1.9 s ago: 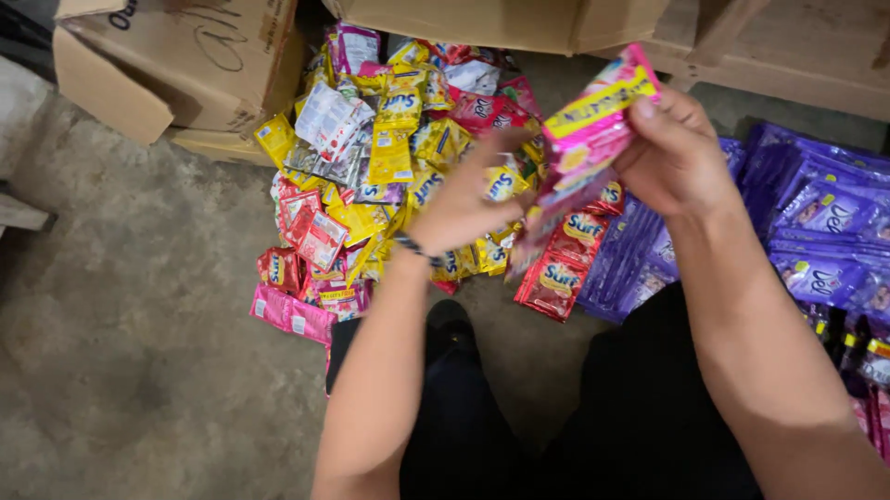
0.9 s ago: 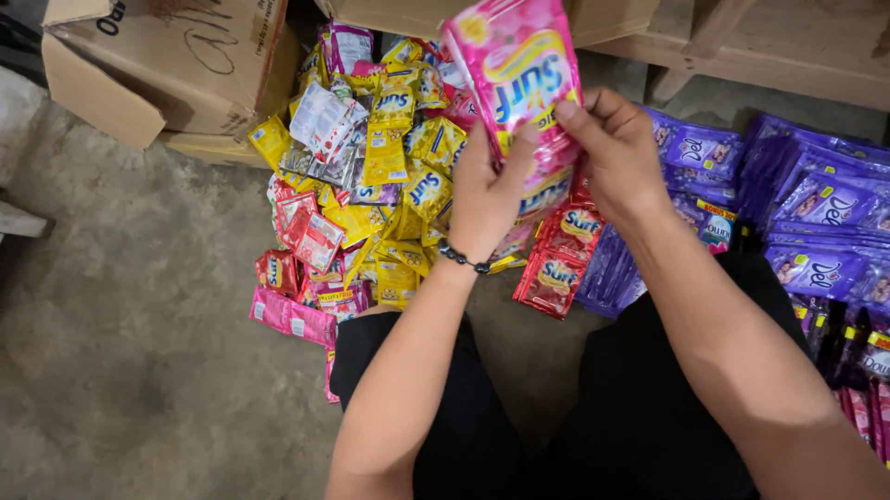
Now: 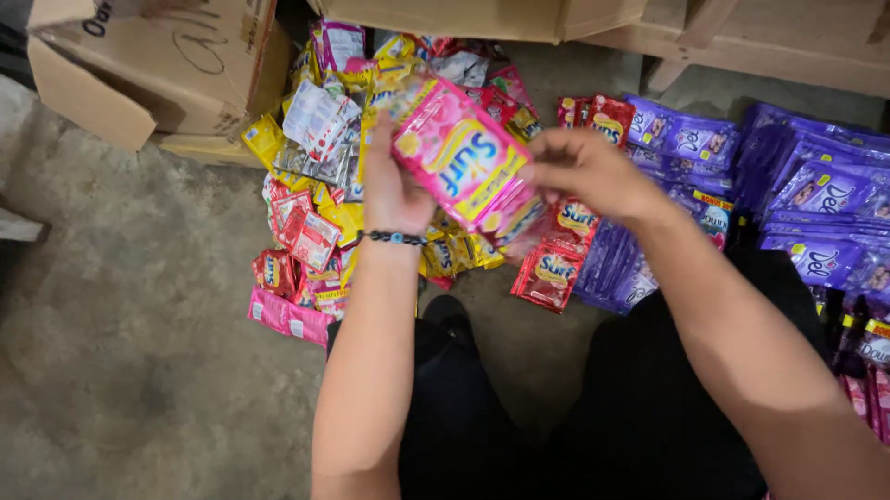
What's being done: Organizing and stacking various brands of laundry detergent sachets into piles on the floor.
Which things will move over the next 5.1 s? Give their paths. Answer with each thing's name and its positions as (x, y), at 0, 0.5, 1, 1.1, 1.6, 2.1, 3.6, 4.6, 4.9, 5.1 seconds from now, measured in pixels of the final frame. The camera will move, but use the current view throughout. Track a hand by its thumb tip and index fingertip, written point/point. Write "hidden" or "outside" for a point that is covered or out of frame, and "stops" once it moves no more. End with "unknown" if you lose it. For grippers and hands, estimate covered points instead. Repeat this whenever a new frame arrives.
pink Surf sachet strip: (466, 164) (562, 189) (539, 255) (542, 243) (565, 312) (579, 282) (555, 268) stops
left hand: (390, 112)/(421, 100) (502, 197)/(540, 233) (524, 217)/(522, 204) (524, 214)/(522, 196) (560, 302)/(561, 281) (565, 278)/(558, 260) (318, 383)/(326, 361) (357, 366)/(358, 365) (335, 304)/(343, 312) (332, 246)/(338, 248)
right hand: (524, 180)/(520, 176) (607, 149)/(607, 153) (581, 317)/(581, 309) (596, 268)/(590, 255) (580, 306)/(573, 297) (591, 273)/(591, 256) (434, 345)/(423, 331) (467, 276)/(458, 269) (445, 288)/(440, 278) (418, 269)/(419, 261)

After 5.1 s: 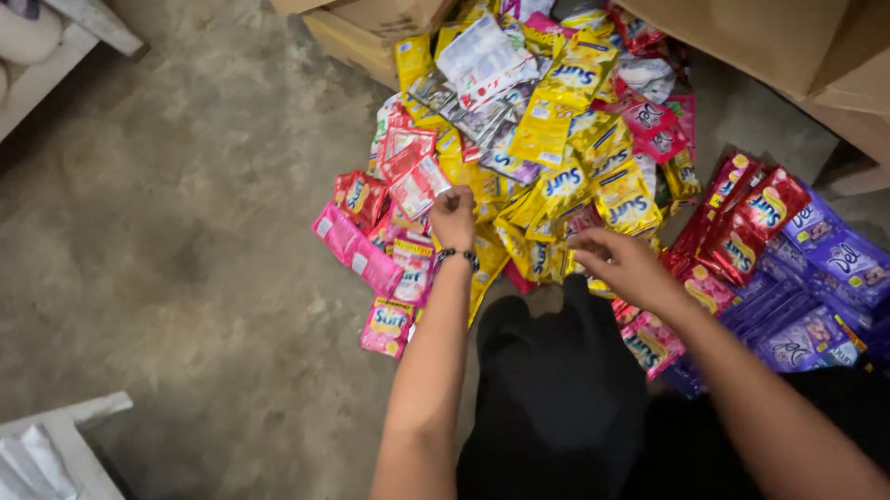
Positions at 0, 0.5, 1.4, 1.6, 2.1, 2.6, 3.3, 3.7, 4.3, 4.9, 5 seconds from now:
red Surf sachet strip: hidden hidden (703, 184) (831, 183) (868, 169) (793, 119) (789, 178) outside (763, 157) (767, 262) (771, 251)
left hand: (467, 189)/(471, 193) (478, 170)/(479, 173) (688, 115)/(702, 67) (794, 141)/(793, 139) (797, 126)/(811, 129) (700, 30)/outside (688, 28)/(728, 13) (813, 181)/(827, 82) (767, 111)/(780, 77) (797, 149)/(815, 146) (819, 133)/(842, 126)
right hand: (572, 258)/(570, 249) (520, 234)/(516, 213) (787, 136)/(773, 111) outside outside outside outside/(860, 251) outside (837, 268)/(782, 248) outside (886, 179)/(851, 160)

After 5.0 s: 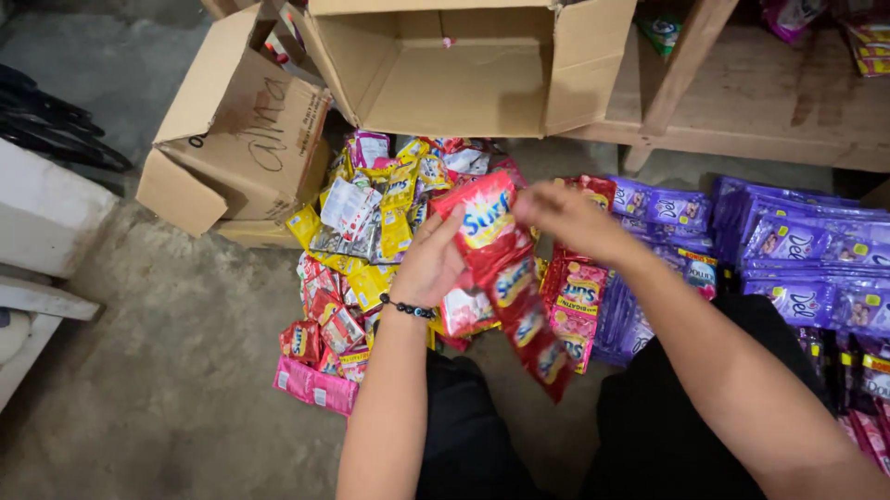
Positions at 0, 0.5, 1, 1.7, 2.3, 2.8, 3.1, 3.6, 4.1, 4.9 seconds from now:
red Surf sachet strip: (501, 271) (521, 198) (512, 239) (543, 198) (498, 258) (545, 262) (578, 218) (560, 291) (584, 352) (593, 336)
left hand: (458, 209)/(476, 199) (469, 213)/(452, 189) (460, 196)/(476, 184) (543, 230)/(542, 222) (476, 224)/(481, 219) (486, 224)/(496, 237) (515, 227)/(545, 262) (539, 281)/(539, 265) (579, 359)/(552, 338) (573, 349)/(556, 313)
right hand: (522, 210)/(516, 205) (552, 178)/(538, 141) (515, 196)/(516, 196) (577, 144)/(582, 134) (521, 247)/(524, 260) (563, 212)/(560, 225) (606, 198)/(597, 211) (603, 269)/(582, 279) (588, 350)/(578, 330) (580, 362)/(581, 324)

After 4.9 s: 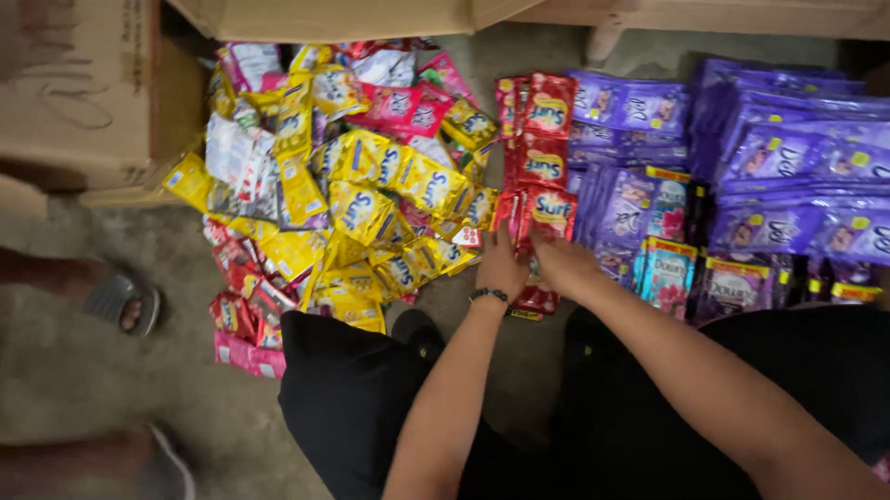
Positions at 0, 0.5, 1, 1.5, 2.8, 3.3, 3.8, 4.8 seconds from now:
red Surf sachet strip: (542, 247) (510, 241) stops
red Surf sachet strip: hidden hidden hidden hidden (273, 296) (279, 308) (436, 108) (316, 255)
yellow Surf sachet strip: (400, 267) (400, 267) (400, 267) (364, 274) (216, 229) hidden hidden hidden
left hand: (525, 256)/(501, 218) (360, 255)/(345, 239) (351, 298)/(338, 304) (337, 289)/(324, 293) (148, 228)/(167, 251) (126, 198)/(148, 189) (425, 233)/(432, 203) (172, 228)/(227, 148)
right hand: (532, 269)/(530, 226) (470, 271)/(455, 260) (417, 342)/(393, 327) (396, 276)/(385, 270) (280, 257)/(267, 252) (413, 335)/(411, 329) outside/(432, 21) (350, 198)/(371, 149)

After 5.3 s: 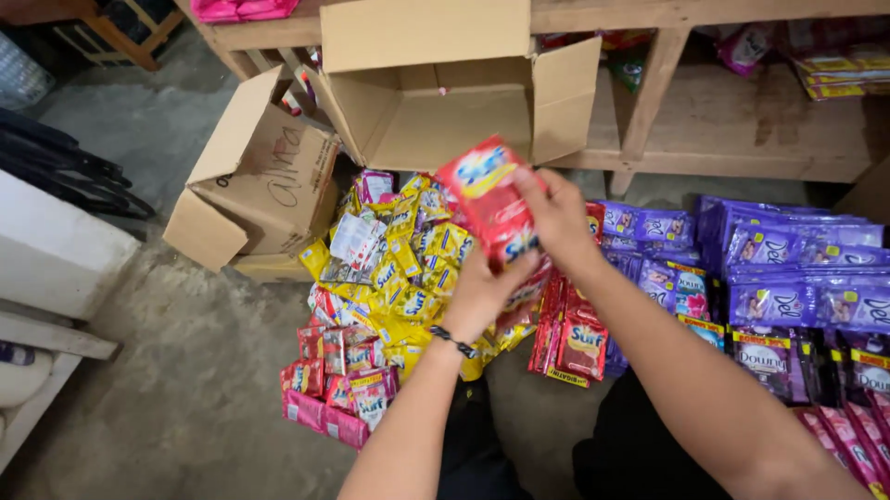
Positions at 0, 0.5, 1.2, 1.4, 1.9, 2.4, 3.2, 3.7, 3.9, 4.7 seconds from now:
red Surf sachet strip: (498, 215) (512, 307) (532, 248) (526, 250) (620, 302) (609, 329) (600, 329) stops
left hand: (530, 256)/(520, 237) (485, 262)/(487, 273) (502, 229)/(547, 254) (514, 248)/(518, 239) (599, 339)/(595, 318) (586, 377)/(574, 350) (506, 269)/(509, 256) (475, 275)/(461, 267) (441, 284)/(429, 275) (355, 454)/(350, 452)
right hand: (514, 180)/(514, 198) (518, 265)/(514, 271) (556, 240)/(547, 237) (552, 252)/(546, 250) (646, 273)/(631, 265) (625, 329)/(638, 298) (578, 355)/(571, 343) (555, 416)/(553, 418) (532, 373)/(525, 370) (392, 405)/(385, 404)

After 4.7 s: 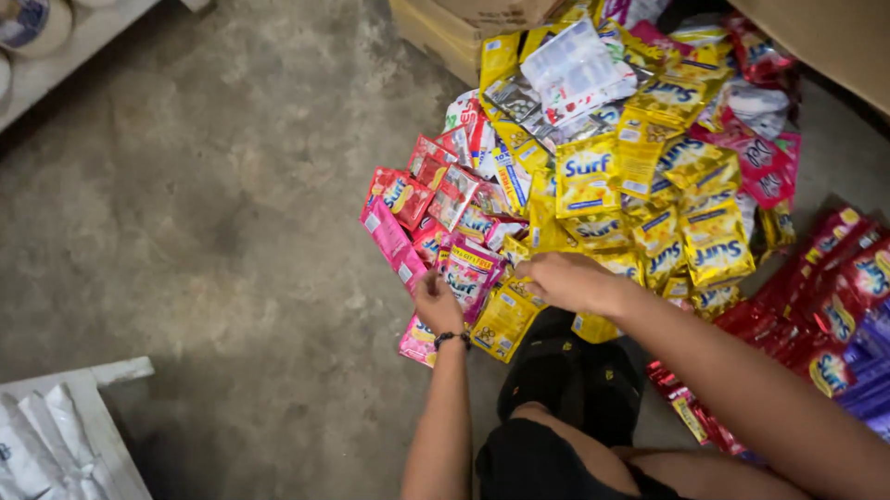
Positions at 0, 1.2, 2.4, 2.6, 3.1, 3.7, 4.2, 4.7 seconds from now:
pink Surf sachet strip: (469, 275) (501, 264) (668, 305) (662, 248) (822, 141) (871, 288) (851, 250) (802, 179)
small red Surf sachet: hidden (534, 299) (613, 319) stops
left hand: (440, 280)/(435, 274) (487, 246)/(490, 245) (687, 271)/(716, 251) (748, 259)/(806, 217) (829, 65)/(836, 49) (842, 268)/outside (837, 205)/outside (825, 149)/outside
right hand: (530, 288)/(518, 277) (543, 298)/(544, 277) (645, 291)/(684, 234) (646, 239)/(631, 244) outside outside outside outside/(881, 173)

